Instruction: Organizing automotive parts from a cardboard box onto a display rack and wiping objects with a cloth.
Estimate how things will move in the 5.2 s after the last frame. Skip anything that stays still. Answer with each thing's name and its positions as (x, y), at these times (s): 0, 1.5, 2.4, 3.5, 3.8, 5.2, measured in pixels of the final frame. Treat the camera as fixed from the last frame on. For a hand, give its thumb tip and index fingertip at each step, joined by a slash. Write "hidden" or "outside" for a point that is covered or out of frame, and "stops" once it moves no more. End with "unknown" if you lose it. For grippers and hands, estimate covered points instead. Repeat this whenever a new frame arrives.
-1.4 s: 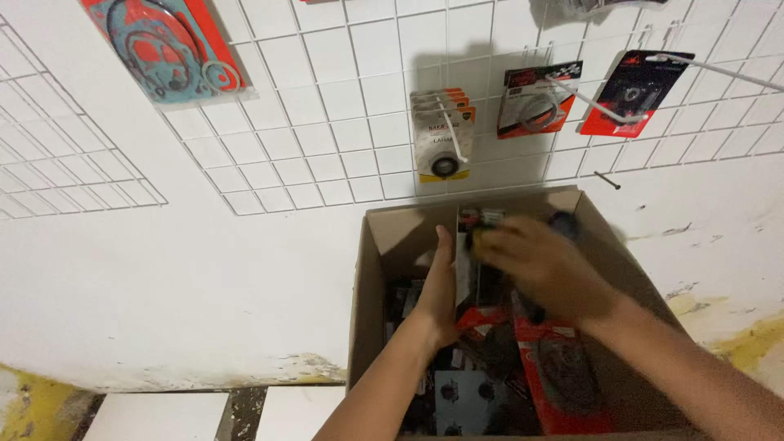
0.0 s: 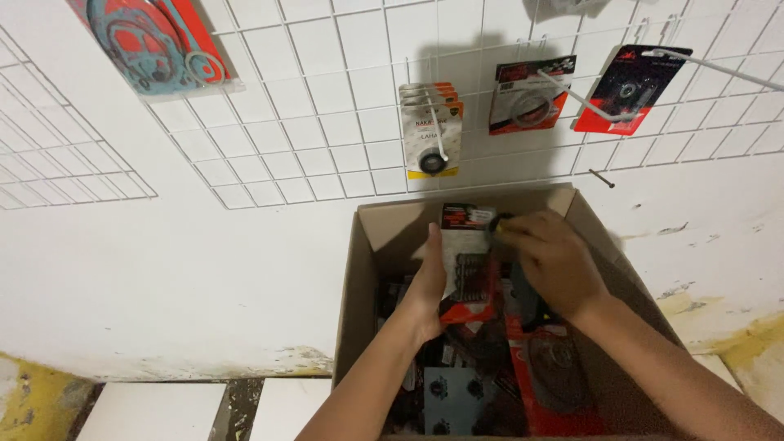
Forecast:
red and white blister pack of springs: (468, 265) (479, 285) (461, 277) (481, 288) (485, 292) (475, 279)
dark grey cloth with yellow patch: (523, 279) (516, 291) (503, 272) (525, 299) (519, 294) (525, 310)
left hand: (433, 225)/(440, 238) (452, 243)/(460, 248) (447, 241)/(482, 254) (446, 242)/(475, 261) (462, 261)/(472, 256) (446, 238)/(451, 249)
right hand: (519, 236)/(498, 235) (516, 262)/(496, 244) (471, 342)/(450, 311) (513, 254)/(501, 232) (516, 244)/(499, 232) (516, 259)/(494, 245)

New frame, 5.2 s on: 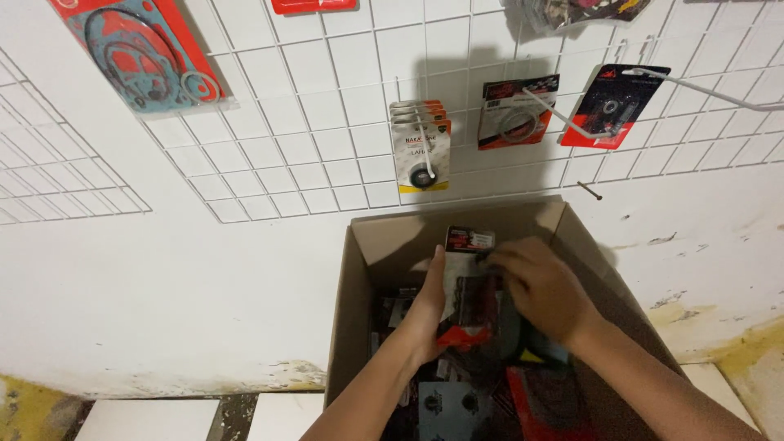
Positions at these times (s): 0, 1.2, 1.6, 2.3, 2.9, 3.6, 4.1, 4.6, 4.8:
red and white blister pack of springs: (468, 288) (434, 272) (432, 276) (432, 277) (472, 302) (459, 294) (459, 293) (470, 308) (472, 309)
dark grey cloth with yellow patch: (518, 318) (529, 332) (504, 342) (476, 355) (508, 290) (492, 302) (488, 304) (498, 316) (501, 317)
left hand: (439, 248)/(445, 258) (392, 240)/(455, 241) (390, 252)/(455, 248) (388, 255)/(453, 250) (431, 275)/(469, 270) (441, 257)/(476, 268) (442, 259)/(481, 270) (456, 265)/(487, 276) (460, 263)/(475, 273)
right hand: (508, 268)/(487, 254) (494, 318)/(471, 296) (475, 337)/(460, 318) (460, 348)/(444, 331) (482, 306)/(463, 284) (470, 353)/(461, 342) (467, 351)/(460, 345) (487, 309)/(469, 292) (493, 278)/(474, 275)

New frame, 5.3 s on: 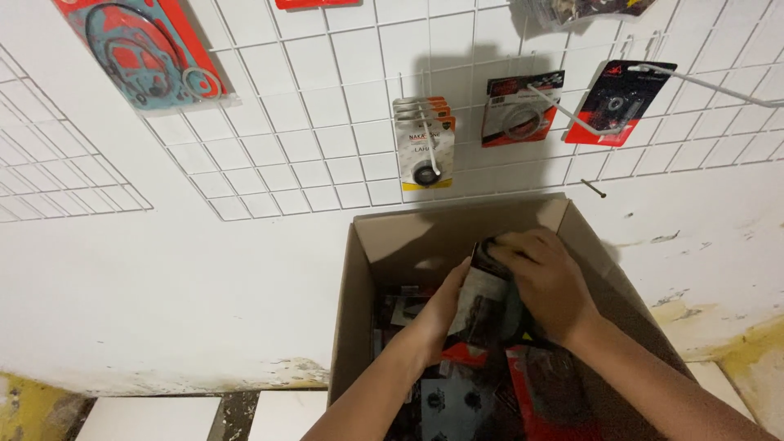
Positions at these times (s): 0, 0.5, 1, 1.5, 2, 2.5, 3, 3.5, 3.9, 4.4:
red and white blister pack of springs: (478, 304) (474, 307) (471, 299) (469, 292) (469, 295) (457, 280) (439, 278) (463, 282) (450, 288) (464, 302)
dark grey cloth with yellow patch: (514, 306) (503, 312) (512, 314) (523, 324) (523, 336) (522, 332) (542, 352) (516, 322) (498, 344) (495, 330)
left hand: (451, 259)/(477, 274) (463, 259)/(484, 271) (448, 251)/(451, 259) (449, 226)/(440, 266) (441, 246)/(467, 256) (413, 248)/(446, 246) (394, 244)/(414, 249) (442, 249)/(422, 254) (421, 247)/(453, 253) (424, 252)/(486, 262)
right hand: (507, 250)/(485, 247) (490, 272)/(475, 269) (500, 255)/(479, 260) (511, 267)/(488, 268) (512, 273)/(485, 271) (501, 298)/(483, 285) (510, 300)/(484, 296) (475, 279)/(487, 245) (468, 310)/(456, 279) (464, 315)/(449, 296)

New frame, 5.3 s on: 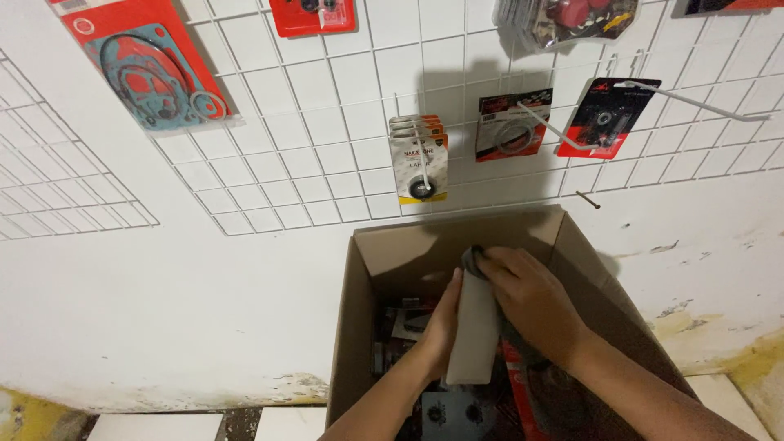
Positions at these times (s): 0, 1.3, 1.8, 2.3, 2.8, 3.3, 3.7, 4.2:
red and white blister pack of springs: (474, 321) (447, 297) (435, 288) (416, 286) (439, 295) (456, 302) (472, 316) (470, 318)
dark grey cloth with yellow patch: (512, 325) (487, 357) (497, 337) (496, 332) (486, 353) (489, 344) (515, 324) (492, 333)
left hand: (455, 273)/(491, 283) (400, 254)/(466, 263) (382, 251)/(451, 249) (358, 265)/(423, 246) (388, 261)/(448, 252) (416, 254)/(428, 263) (437, 260)/(455, 265) (439, 267)/(471, 269)
right hand: (491, 286)/(480, 261) (468, 353)/(445, 340) (480, 317)/(459, 301) (489, 321)/(470, 306) (476, 338)/(451, 326) (484, 338)/(455, 327) (509, 286)/(489, 268) (474, 327)/(456, 311)

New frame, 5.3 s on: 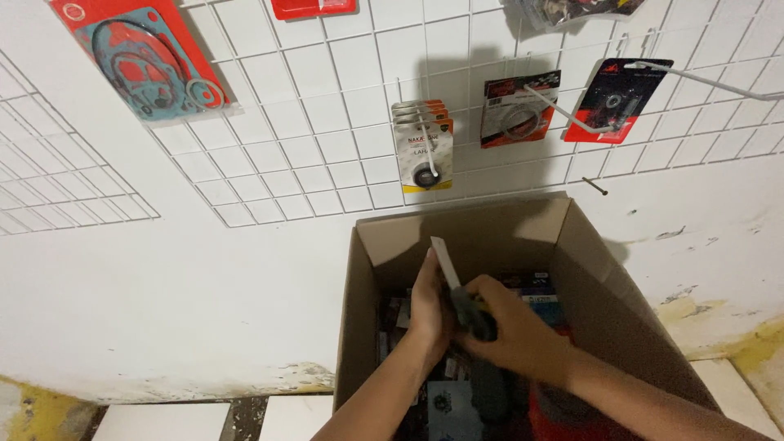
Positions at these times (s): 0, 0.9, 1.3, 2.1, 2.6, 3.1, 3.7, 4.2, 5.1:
red and white blister pack of springs: (452, 285) (474, 289) (492, 294) (492, 293) (493, 295) (491, 292) (496, 299) (485, 285) (457, 265)
dark grey cloth with yellow patch: (485, 355) (517, 316) (531, 298) (534, 309) (543, 295) (539, 323) (524, 324) (540, 316) (514, 346)
left hand: (428, 253)/(451, 244) (457, 257)/(449, 248) (481, 296)/(482, 251) (478, 289)/(471, 246) (477, 287)/(468, 243) (475, 291)/(468, 244) (471, 301)/(478, 253) (477, 279)/(457, 237) (444, 273)/(427, 241)
right hand: (465, 342)/(459, 303) (505, 275)/(495, 252) (497, 270)/(472, 267) (523, 263)/(505, 247) (511, 270)/(486, 271) (509, 272)/(485, 273) (500, 282)/(479, 287) (530, 266)/(509, 257) (500, 323)/(479, 312)

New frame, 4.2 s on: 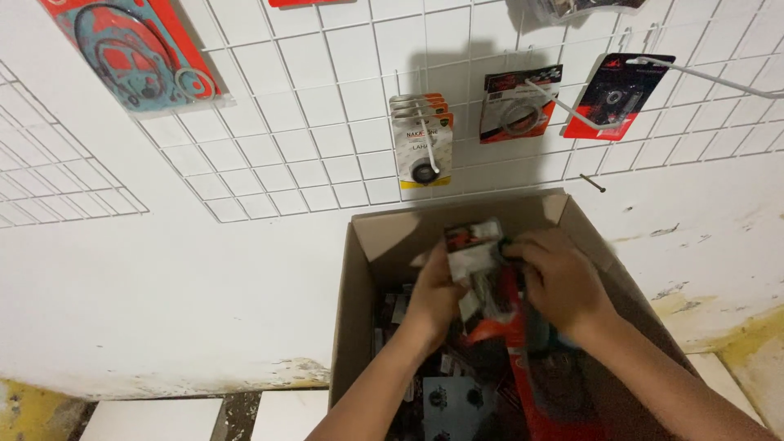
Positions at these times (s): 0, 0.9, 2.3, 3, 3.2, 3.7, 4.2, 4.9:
red and white blister pack of springs: (483, 282) (453, 261) (495, 303) (492, 302) (490, 303) (490, 300) (447, 272) (445, 270)
dark grey cloth with yellow patch: (537, 312) (511, 343) (533, 317) (522, 320) (519, 314) (535, 303) (538, 337) (536, 339)
left hand: (474, 276)/(454, 233) (441, 270)/(423, 237) (456, 263)/(474, 262) (464, 264)/(471, 263) (460, 264)/(477, 257) (468, 261)/(451, 252) (415, 236)/(402, 227) (409, 254)/(422, 237)
right hand: (527, 262)/(506, 254) (497, 319)/(476, 309) (516, 290)/(495, 277) (506, 285)/(489, 268) (507, 269)/(493, 251) (527, 250)/(508, 245) (508, 281)/(492, 288) (504, 315)/(483, 303)

